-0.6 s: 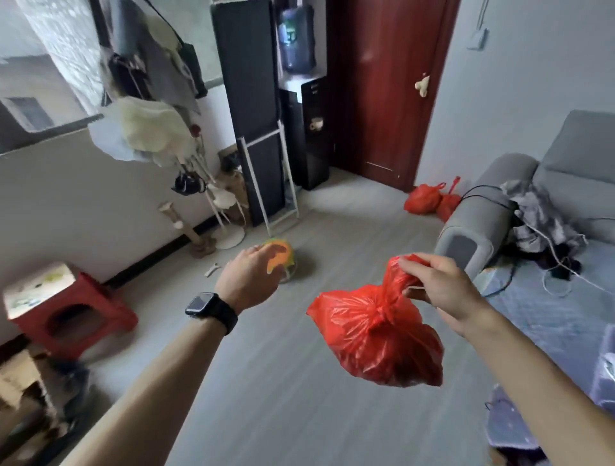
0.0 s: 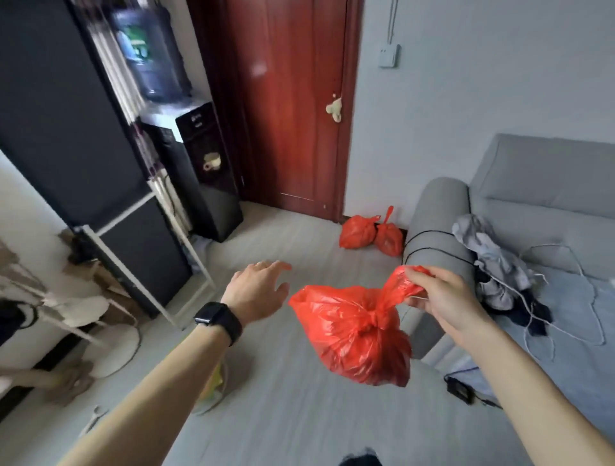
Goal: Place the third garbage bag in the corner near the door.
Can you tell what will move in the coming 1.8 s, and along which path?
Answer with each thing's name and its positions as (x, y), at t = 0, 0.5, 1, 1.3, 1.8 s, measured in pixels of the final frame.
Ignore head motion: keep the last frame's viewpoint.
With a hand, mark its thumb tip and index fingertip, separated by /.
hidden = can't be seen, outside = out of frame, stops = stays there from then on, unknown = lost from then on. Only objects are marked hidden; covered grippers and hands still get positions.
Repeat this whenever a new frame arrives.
tied red plastic garbage bag: (357, 331) (366, 211) (366, 194) (372, 210) (373, 225)
left hand: (287, 284)/(291, 264) (327, 173)/(331, 167) (352, 151)/(357, 146) (368, 160)/(378, 150) (366, 173)/(382, 162)
right hand: (405, 272)/(398, 273) (379, 194)/(379, 194) (381, 195)/(380, 194) (381, 210)/(380, 211) (386, 222)/(388, 224)

